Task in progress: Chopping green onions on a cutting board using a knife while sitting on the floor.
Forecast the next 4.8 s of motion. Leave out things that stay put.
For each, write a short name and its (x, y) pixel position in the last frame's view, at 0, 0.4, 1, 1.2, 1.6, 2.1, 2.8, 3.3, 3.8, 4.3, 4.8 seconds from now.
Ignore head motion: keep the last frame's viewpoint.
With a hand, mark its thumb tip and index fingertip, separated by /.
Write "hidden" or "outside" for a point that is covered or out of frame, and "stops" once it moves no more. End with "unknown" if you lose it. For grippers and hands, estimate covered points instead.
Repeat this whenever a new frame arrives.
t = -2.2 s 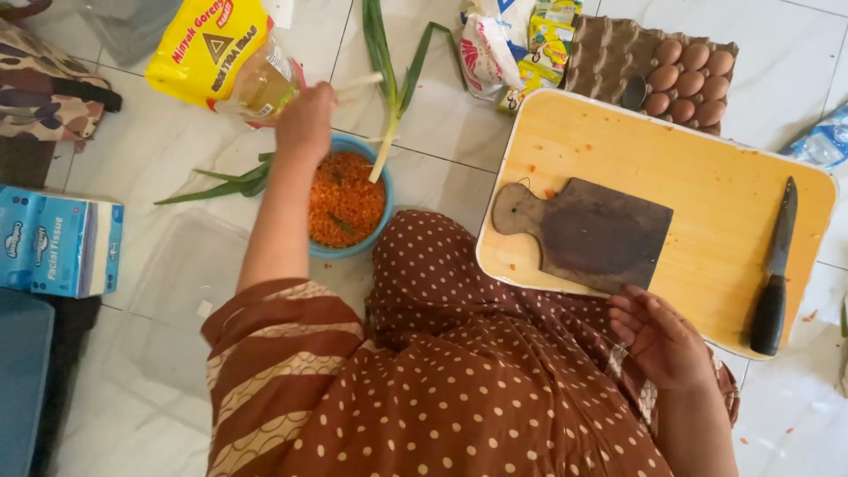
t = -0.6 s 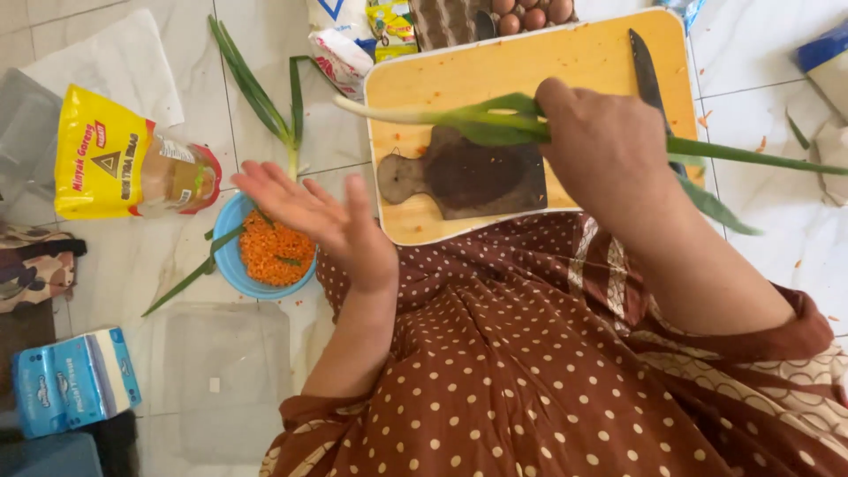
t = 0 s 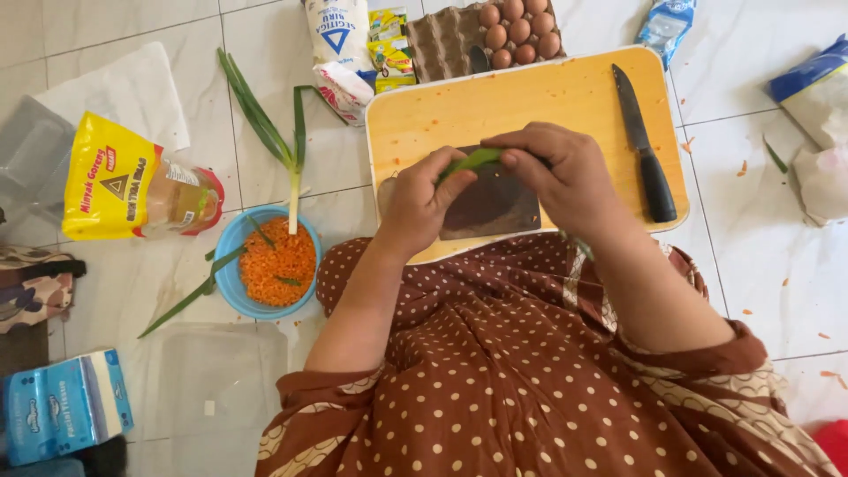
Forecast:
long green onion: (474, 159) (447, 175) (367, 178) (420, 196) (420, 202) stops
black-handled kitchen knife: (641, 143) (641, 143) (641, 143) (641, 143) (638, 137) (543, 196) (530, 227) (519, 207) (537, 228) (518, 208) (530, 226)
left hand: (477, 172)/(474, 168) (416, 133)/(450, 126) (428, 125)/(420, 107) (504, 182)/(496, 135) (474, 175)/(491, 147) (490, 183)/(486, 171) (485, 178)/(485, 170) (486, 174)/(486, 169) stops
right hand: (500, 155)/(487, 143) (451, 165)/(448, 135) (566, 186)/(572, 148) (636, 186)/(667, 157) (646, 167)/(656, 147) (556, 246)/(562, 213) (541, 273)/(534, 233) (533, 256)/(522, 213) (545, 274)/(538, 232) (533, 255)/(521, 215) (543, 279)/(535, 238)

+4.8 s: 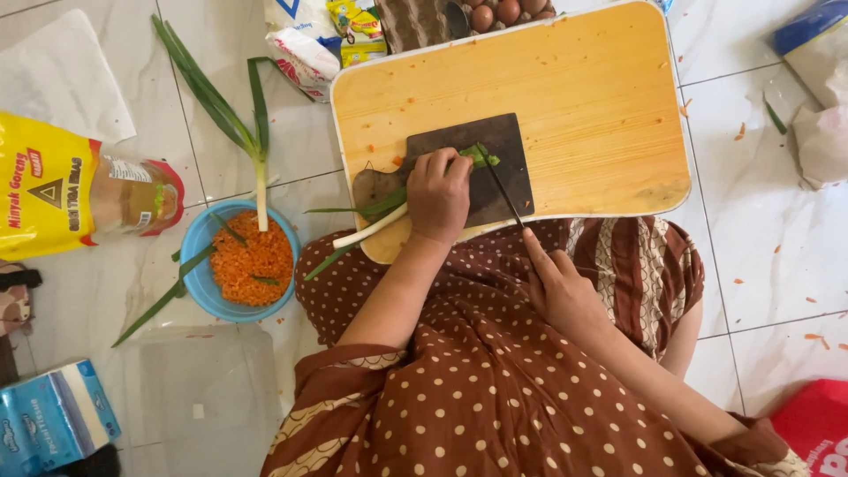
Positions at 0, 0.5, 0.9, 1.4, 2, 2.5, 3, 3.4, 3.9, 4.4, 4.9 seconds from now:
black-handled kitchen knife: (518, 220) (507, 205) (514, 217) (516, 216) (501, 204) (515, 226) (502, 211) (514, 229) (499, 211) (513, 227) (508, 226)
right hand: (533, 276)/(524, 234) (522, 258)/(514, 216) (528, 271)/(519, 230) (528, 270)/(520, 227) (516, 255)/(503, 212) (531, 281)/(521, 239) (520, 261)/(505, 218) (529, 284)/(520, 242) (517, 262)/(504, 219) (529, 280)/(518, 237) (524, 275)/(512, 236)

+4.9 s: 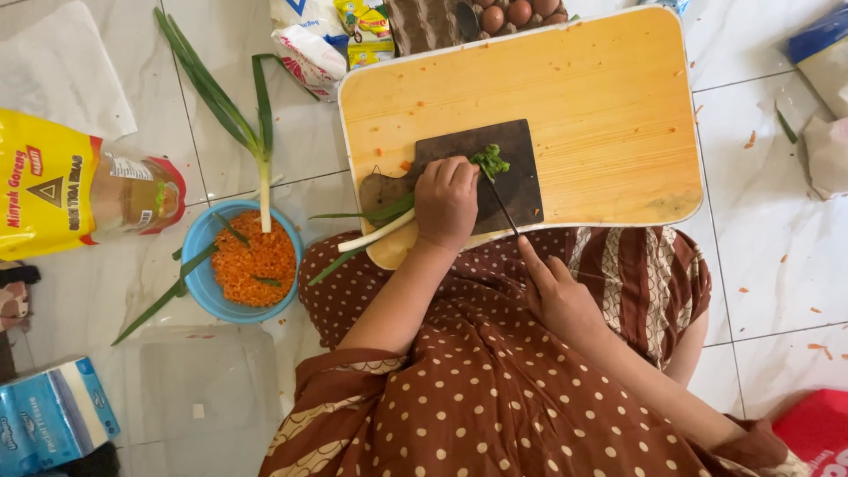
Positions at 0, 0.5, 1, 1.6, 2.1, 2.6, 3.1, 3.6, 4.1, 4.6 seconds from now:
black-handled kitchen knife: (518, 236) (521, 238) (506, 222) (518, 238) (512, 238) (517, 243) (513, 239) (505, 231) (517, 240) (499, 229)
left hand: (476, 165)/(470, 178) (472, 170)/(473, 175) (470, 168)/(470, 176) (469, 168)/(469, 178) (469, 170)/(466, 181) (465, 178)/(468, 180) (464, 172)/(468, 181) stops
right hand: (532, 283)/(521, 244) (536, 289)/(526, 249) (522, 270)/(509, 228) (532, 294)/(523, 250) (527, 284)/(515, 245) (529, 290)/(527, 250) (526, 290)/(522, 250) (521, 285)/(515, 245) (529, 293)/(527, 254) (514, 282)/(508, 245)

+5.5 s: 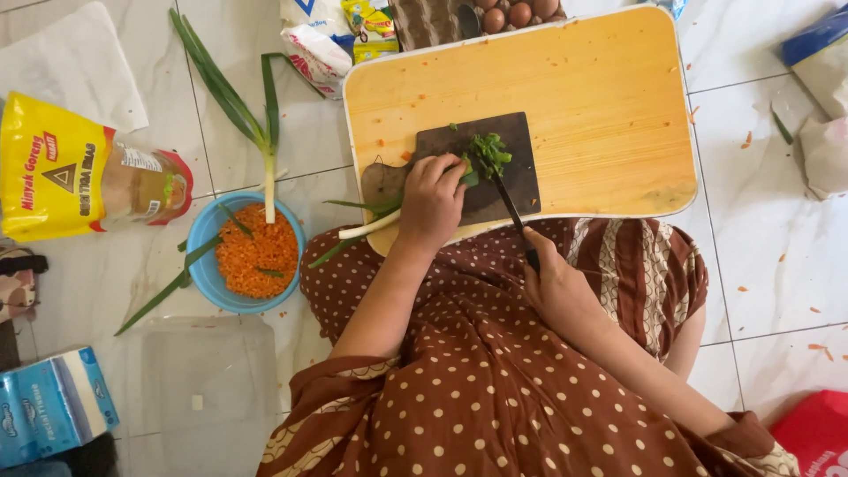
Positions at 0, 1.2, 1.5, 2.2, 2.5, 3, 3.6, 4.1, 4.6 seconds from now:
black-handled kitchen knife: (514, 216) (507, 230) (495, 215) (503, 229) (490, 213) (503, 229) (503, 234) (501, 221) (490, 224)
left hand: (462, 185)/(465, 165) (455, 165)/(458, 167) (455, 167)/(458, 168) (453, 168)/(455, 171) (454, 166)/(454, 173) (453, 166)/(454, 172) (453, 166)/(453, 169) (451, 176)/(453, 166) (446, 172)/(448, 170)
right hand: (529, 275)/(528, 234) (522, 282)/(518, 245) (508, 259)/(501, 223) (521, 283)/(514, 246) (505, 261)/(499, 223) (520, 284)/(517, 248) (524, 291)/(517, 254) (517, 278)/(515, 240) (514, 276)/(504, 240)

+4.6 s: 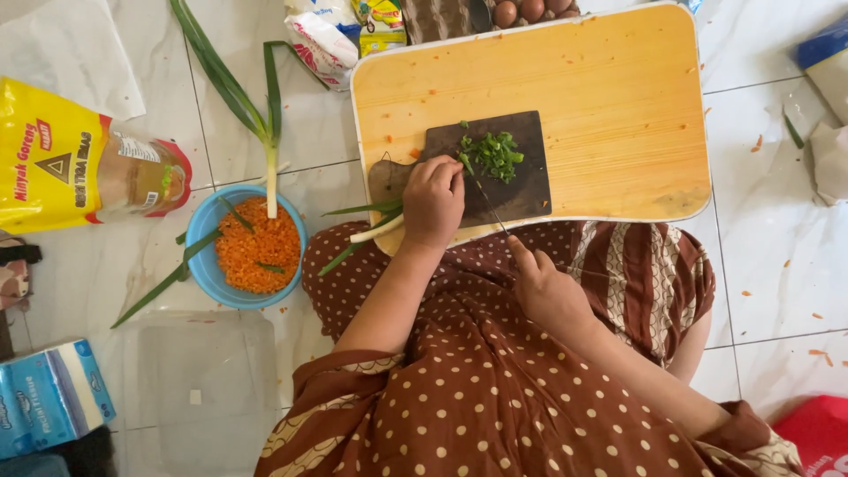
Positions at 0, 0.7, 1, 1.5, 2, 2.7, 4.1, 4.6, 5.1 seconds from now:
right hand: (524, 279)/(514, 242) (522, 287)/(519, 249) (513, 268)/(505, 232) (524, 288)/(521, 251) (507, 266)/(500, 226) (519, 288)/(517, 248) (512, 279)/(507, 245) (505, 268)/(503, 233) (528, 277)/(525, 236)

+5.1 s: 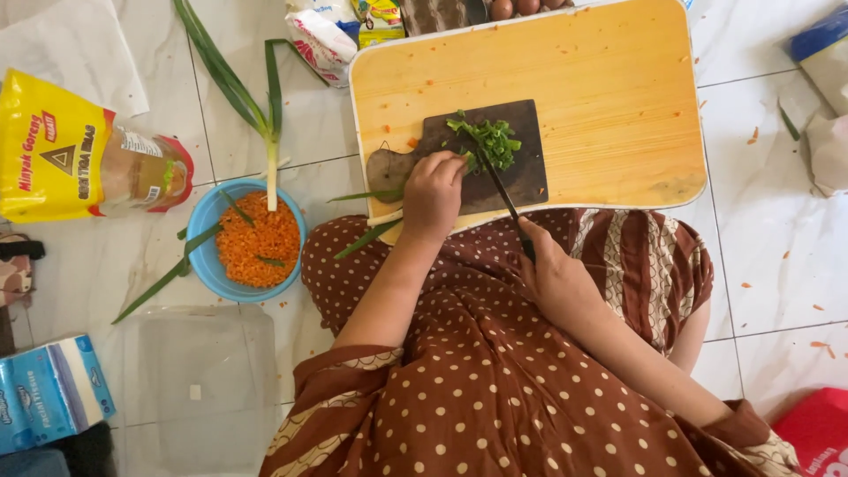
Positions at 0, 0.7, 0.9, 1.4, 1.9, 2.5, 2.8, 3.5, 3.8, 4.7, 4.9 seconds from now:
black-handled kitchen knife: (509, 204) (500, 202) (499, 200) (515, 200) (500, 199) (500, 192) (506, 192) (491, 197) (507, 206) (497, 205) (492, 199)
right hand: (525, 262)/(522, 221) (523, 252)/(514, 218) (519, 250)/(513, 216) (534, 257)/(531, 221) (522, 245)/(513, 214) (522, 234)/(511, 203) (526, 246)/(521, 211) (512, 247)/(502, 211) (534, 251)/(524, 218) (527, 253)/(514, 220) (519, 245)/(507, 213)

